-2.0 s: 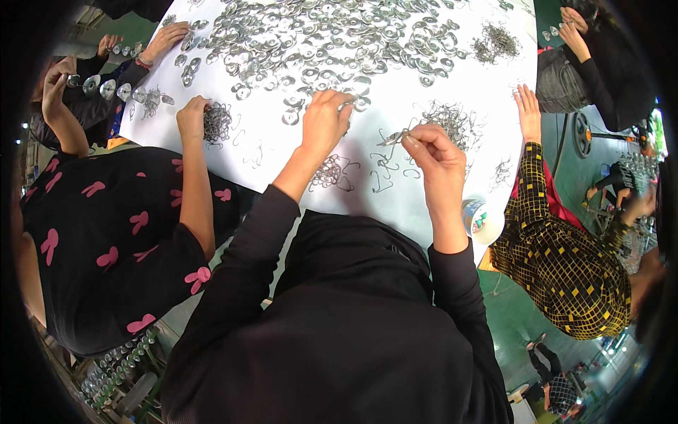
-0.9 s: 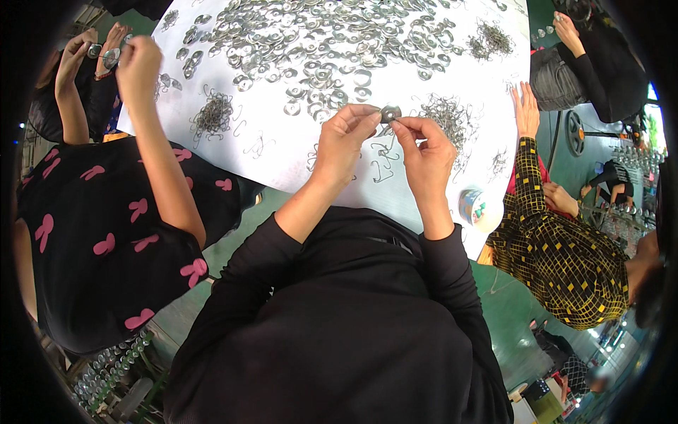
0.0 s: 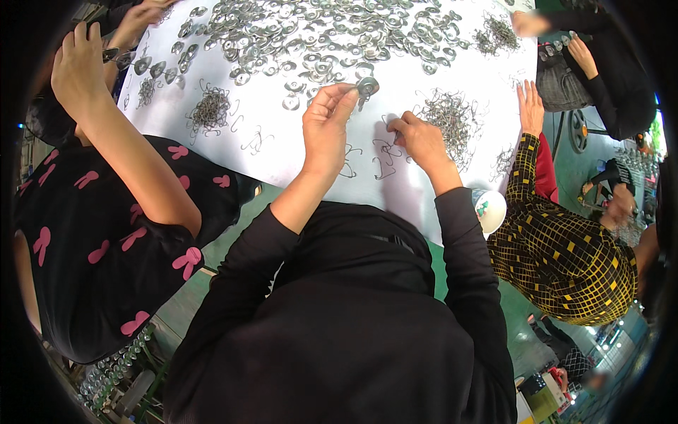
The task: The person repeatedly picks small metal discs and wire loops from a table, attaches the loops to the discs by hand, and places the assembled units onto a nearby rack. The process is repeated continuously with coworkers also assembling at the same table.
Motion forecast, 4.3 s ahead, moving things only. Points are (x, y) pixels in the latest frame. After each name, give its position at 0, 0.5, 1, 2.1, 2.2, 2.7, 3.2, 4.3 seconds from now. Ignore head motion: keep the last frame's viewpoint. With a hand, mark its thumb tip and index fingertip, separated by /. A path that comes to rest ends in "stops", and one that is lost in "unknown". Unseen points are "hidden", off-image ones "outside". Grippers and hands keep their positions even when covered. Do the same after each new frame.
chain of linked metal discs: (366, 91) (360, 95) (373, 96) (376, 112) (372, 110) (376, 113) (384, 105) (368, 105)
left hand: (353, 94)/(355, 89) (347, 97)/(348, 91) (355, 96)/(356, 88) (371, 90)/(381, 83) (372, 92)/(381, 83) (375, 100)/(380, 82) (383, 92)/(391, 78) (365, 101)/(367, 86)
right hand: (400, 137)/(399, 131) (386, 105)/(382, 105) (388, 86)/(387, 83) (384, 113)/(386, 106) (381, 113)/(384, 106) (384, 111)/(389, 108) (395, 109)/(401, 106) (403, 114)/(399, 112)

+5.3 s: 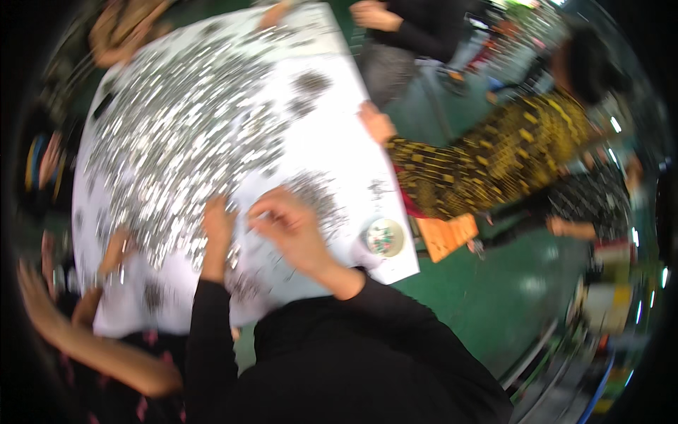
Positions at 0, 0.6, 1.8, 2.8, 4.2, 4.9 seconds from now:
chain of linked metal discs: hidden (236, 228) (242, 211) (208, 197) (207, 214) (203, 216)
left hand: (233, 211)/(224, 197) (228, 205)/(226, 205) (234, 208)/(231, 199) (207, 207)/(199, 198) (189, 180)/(191, 179) (191, 199)/(189, 193)
right hand: (253, 223)/(253, 215) (255, 230)/(256, 225) (270, 203)/(275, 198) (211, 174)/(212, 176) (209, 192)/(211, 184) (262, 233)/(267, 227)

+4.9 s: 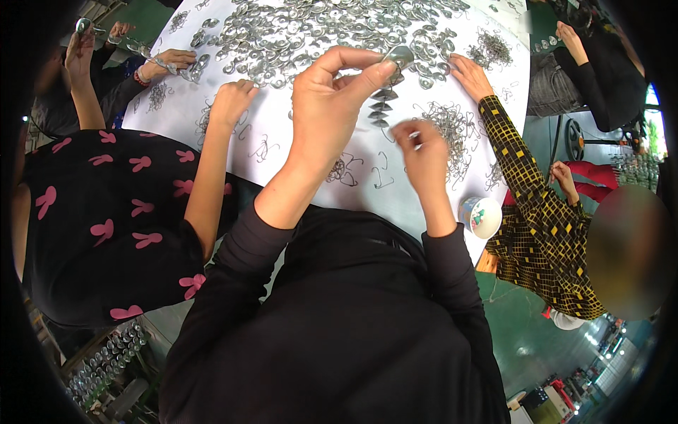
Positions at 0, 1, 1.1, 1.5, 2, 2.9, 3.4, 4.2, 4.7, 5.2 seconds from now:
chain of linked metal discs: (386, 90) (377, 81) (379, 89) (387, 90) (384, 111) (372, 94) (354, 83) (356, 76) (356, 90) (374, 111)
oval metal disc: hidden hidden hidden hidden (353, 90) (388, 54) hidden hidden hidden hidden
bent wire hook: hidden hidden hidden hidden hidden hidden (393, 125) (388, 29) (404, 30) (432, 57)
left hand: (387, 67)/(384, 59) (376, 74)/(370, 65) (378, 81)/(373, 69) (340, 129)/(331, 124) (343, 94)/(342, 84) (370, 73)/(364, 63) (351, 70)/(342, 59) (358, 66)/(349, 53) (325, 74)/(319, 62) (325, 122)/(321, 116)
right hand: (392, 135)/(399, 133) (416, 42)/(411, 41) (418, 44)/(412, 43) (431, 60)/(432, 57) (417, 90)/(421, 83) (402, 123)/(403, 119) (389, 118)/(394, 116) (398, 32)/(396, 27) (398, 48)/(401, 38) (423, 84)/(427, 68)

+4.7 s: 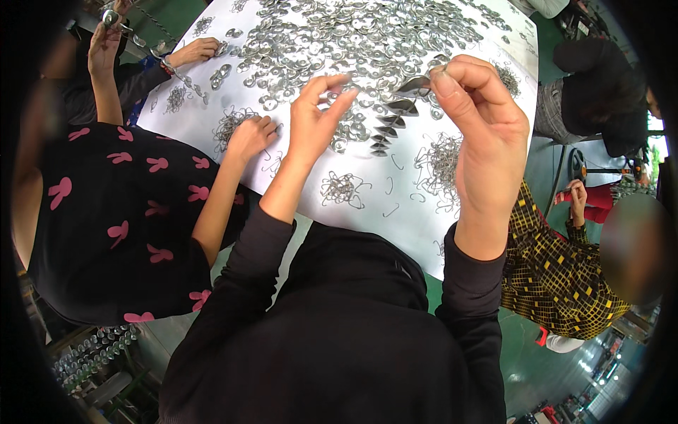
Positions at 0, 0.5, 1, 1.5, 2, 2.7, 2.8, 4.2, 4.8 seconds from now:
chain of linked metal discs: (396, 113) (410, 133) (396, 141) (411, 136) (388, 175) (296, 281) (297, 279) (337, 254) (338, 254)
oval metal disc: hidden (332, 140) (402, 79) (430, 80) hidden hidden hidden hidden hidden
bent wire hook: (440, 67) (461, 92) hidden hidden hidden hidden hidden hidden hidden
left hand: (353, 96)/(348, 84) (343, 142)/(340, 136) (401, 82)/(411, 54) (424, 89)/(425, 72) (325, 130)/(351, 77) (288, 300)/(294, 290) (287, 297)/(295, 287) (325, 279)/(339, 267) (332, 272)/(344, 259)
right hand: (435, 82)/(436, 73) (452, 113)/(456, 100) (429, 113)/(431, 109) (430, 112)/(438, 110) (402, 159)/(405, 157) (398, 197)/(401, 197) (400, 200)/(404, 200) (422, 180)/(432, 165) (411, 192)/(412, 183)

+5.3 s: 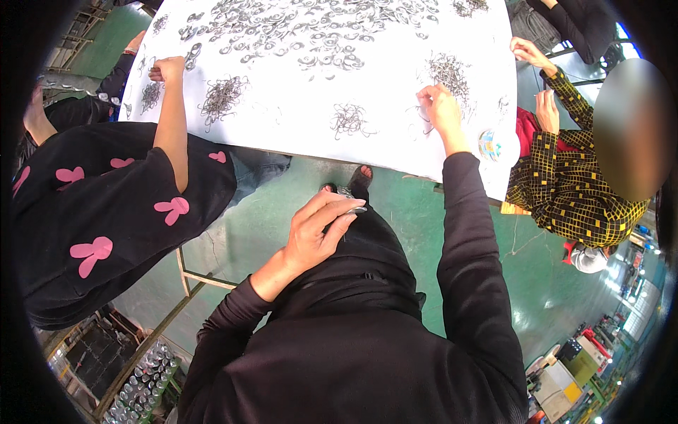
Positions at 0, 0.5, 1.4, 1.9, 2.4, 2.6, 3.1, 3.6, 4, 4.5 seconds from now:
chain of linked metal discs: (351, 202) (348, 205) (352, 208) (354, 210) (358, 197) (356, 194) (360, 190) (369, 184) (376, 180) (378, 176)
right hand: (422, 102)/(420, 97) (428, 107)/(429, 104) (403, 140)/(405, 133) (409, 148)/(413, 146) (463, 161)/(467, 158) (428, 133)/(432, 127) (417, 113)/(419, 112) (462, 166)/(467, 167) (479, 169)/(483, 171) (433, 124)/(434, 119)

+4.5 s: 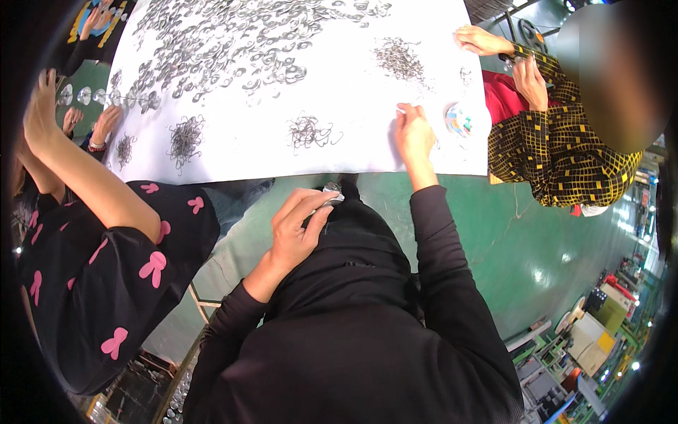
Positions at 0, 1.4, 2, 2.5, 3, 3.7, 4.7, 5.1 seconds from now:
chain of linked metal discs: (333, 195) (339, 190) (323, 191) (313, 193) (311, 192) (317, 210) (325, 201) (320, 196)
bent wire hook: hidden hidden hidden hidden hidden hidden (370, 132) (354, 138)
left hand: (327, 207)/(333, 194) (333, 197)/(340, 185) (318, 196)/(324, 183) (307, 201)/(312, 186) (285, 157)/(287, 141) (284, 124)/(282, 119) (321, 195)/(318, 192) (318, 193)/(315, 189)
right hand: (397, 116)/(398, 111) (399, 139)/(401, 136) (362, 120)/(363, 118) (328, 186)/(327, 185) (330, 203)/(330, 201) (329, 213)/(328, 209) (372, 134)/(375, 130) (354, 143)/(356, 144)

